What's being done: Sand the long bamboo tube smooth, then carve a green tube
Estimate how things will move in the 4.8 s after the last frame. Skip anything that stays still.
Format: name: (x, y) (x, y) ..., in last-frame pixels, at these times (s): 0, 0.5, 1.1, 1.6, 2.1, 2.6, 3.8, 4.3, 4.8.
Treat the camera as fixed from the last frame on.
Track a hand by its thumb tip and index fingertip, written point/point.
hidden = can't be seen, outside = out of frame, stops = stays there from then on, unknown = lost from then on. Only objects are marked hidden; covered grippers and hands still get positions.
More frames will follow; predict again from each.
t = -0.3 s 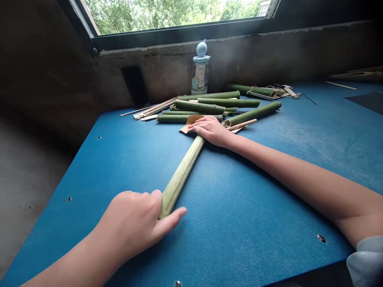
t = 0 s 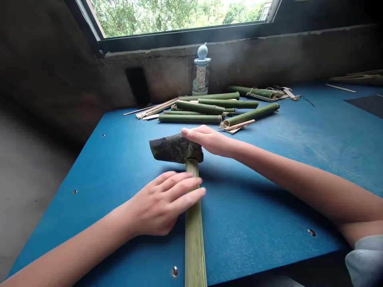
long pale bamboo tube: (194, 219) (174, 148) (190, 173) (192, 170) (196, 171) (195, 173) (213, 161) (207, 174) (202, 184)
sheet of sandpaper: (177, 149) (205, 110) (199, 137) (201, 131) (194, 144) (188, 152) (210, 130) (204, 136) (199, 143)
left hand: (186, 211)/(203, 203) (163, 167)/(158, 152) (177, 205)/(180, 179) (178, 204)/(182, 191) (182, 207)/(190, 193) (187, 221)/(207, 216) (216, 213)/(214, 220) (234, 238)/(211, 245) (239, 244)/(220, 245)
right hand: (185, 126)/(193, 142) (210, 99)/(218, 117) (198, 143)/(188, 145) (195, 147)/(185, 149) (197, 153)/(184, 153) (197, 160)/(182, 159) (213, 137)/(201, 139) (205, 149)/(193, 150) (203, 155)/(190, 157)

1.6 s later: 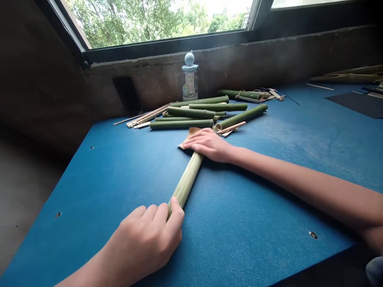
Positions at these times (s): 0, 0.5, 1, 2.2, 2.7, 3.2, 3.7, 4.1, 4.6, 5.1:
long pale bamboo tube: (187, 181) (191, 182) (189, 185) (206, 171) (202, 185) (198, 194) (197, 198) stops
sheet of sandpaper: (193, 139) (187, 152) (181, 162) (203, 137) (197, 144) (192, 151) (179, 188) (193, 148) (184, 173) (180, 185)
left hand: (174, 220)/(177, 205) (178, 224)/(186, 207) (184, 241)/(205, 232) (214, 229)/(213, 238) (236, 255)/(211, 267) (242, 261)/(222, 264) (240, 261)/(222, 268) (244, 263)/(223, 270) (240, 260)/(222, 270) (239, 263)/(222, 269)
right hand: (188, 156)/(178, 159) (191, 163)/(178, 162) (191, 170)/(175, 170) (206, 144)/(194, 146) (199, 157)/(186, 159) (196, 164)/(184, 167) (194, 194)/(178, 195) (198, 162)/(185, 161) (197, 180)/(182, 181) (195, 195)/(179, 194)

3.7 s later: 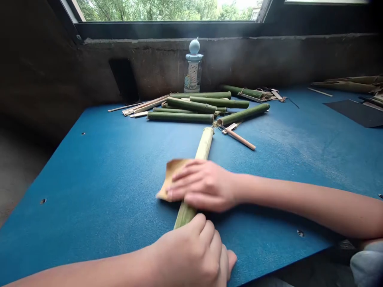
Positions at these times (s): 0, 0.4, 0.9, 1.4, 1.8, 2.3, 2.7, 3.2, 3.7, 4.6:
sheet of sandpaper: (174, 180) (191, 141) (180, 165) (176, 177) (193, 137) (195, 132) (182, 157) (183, 155) (171, 187) (189, 144)
right hand: (190, 187)/(173, 187) (195, 155)/(182, 154) (194, 173)/(178, 174) (191, 188)/(174, 186) (197, 149)/(185, 150) (198, 142)/(186, 144) (191, 167)/(179, 169) (193, 165)/(180, 166) (184, 198)/(171, 197) (194, 155)/(184, 154)

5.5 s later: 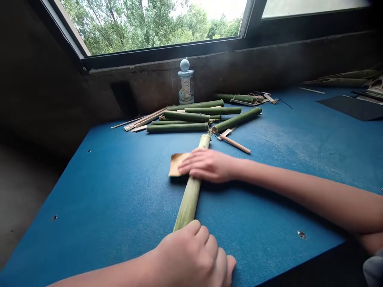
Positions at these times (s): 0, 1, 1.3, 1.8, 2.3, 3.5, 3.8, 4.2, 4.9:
sheet of sandpaper: (181, 165) (173, 192) (198, 134) (190, 144) (193, 136) (179, 173) (196, 139) (190, 145) (175, 185)
left hand: (231, 257)/(211, 266) (230, 255)/(210, 263) (231, 255)/(210, 264) (230, 253)/(208, 266) (230, 254)/(208, 266) (230, 253)/(210, 263) (231, 255)/(210, 264) (229, 254)/(210, 263) (228, 249)/(209, 262)
right hand: (192, 176)/(181, 176) (190, 201)/(175, 201) (201, 146)/(191, 146) (196, 155)/(186, 156) (197, 148)/(188, 148) (192, 175)/(181, 177) (200, 149)/(190, 151) (197, 159)/(188, 160) (192, 192)/(179, 189)

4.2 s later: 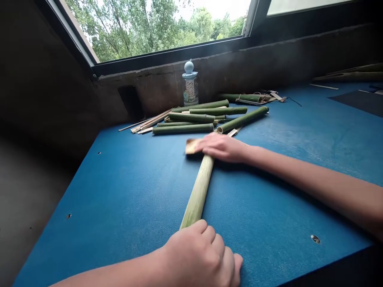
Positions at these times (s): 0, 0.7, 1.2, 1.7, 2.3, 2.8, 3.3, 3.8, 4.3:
long pale bamboo tube: (199, 194) (199, 192) (200, 192) (197, 201) (199, 196) (206, 184) (188, 175) (188, 179) (192, 179)
sheet of sandpaper: (196, 147) (182, 186) (182, 184) (182, 182) (178, 201) (209, 133) (210, 127) (193, 146) (199, 141)
left hand: (238, 257)/(218, 265) (236, 252)/(218, 264) (236, 250)/(218, 263) (237, 253)/(218, 263) (237, 257)/(220, 265) (216, 240)/(213, 221) (173, 206)/(171, 206) (176, 208)/(176, 200) (181, 203)/(181, 196)
right hand: (204, 160)/(194, 162) (199, 193)/(186, 190) (200, 197)/(186, 192) (200, 191)/(186, 190) (196, 204)/(183, 201) (214, 140)/(207, 138) (214, 139)/(205, 132) (202, 164)/(188, 161) (201, 156)/(191, 156)

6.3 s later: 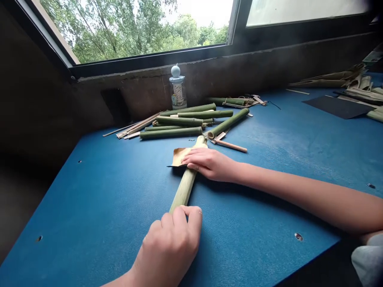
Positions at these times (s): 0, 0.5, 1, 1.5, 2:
long pale bamboo tube: (184, 190) (183, 184) (181, 181) (180, 180) (182, 192)
sheet of sandpaper: (183, 157) (185, 148) (185, 147) (187, 142) (182, 160)
left hand: (181, 212)/(182, 220) (172, 211)/(174, 215) (171, 207)/(168, 195) (173, 204)/(165, 191) (176, 219)/(165, 207)
right hand: (192, 158)/(186, 160) (192, 157)/(186, 158) (192, 160)/(184, 160) (197, 154)/(184, 153) (193, 167)/(183, 166)

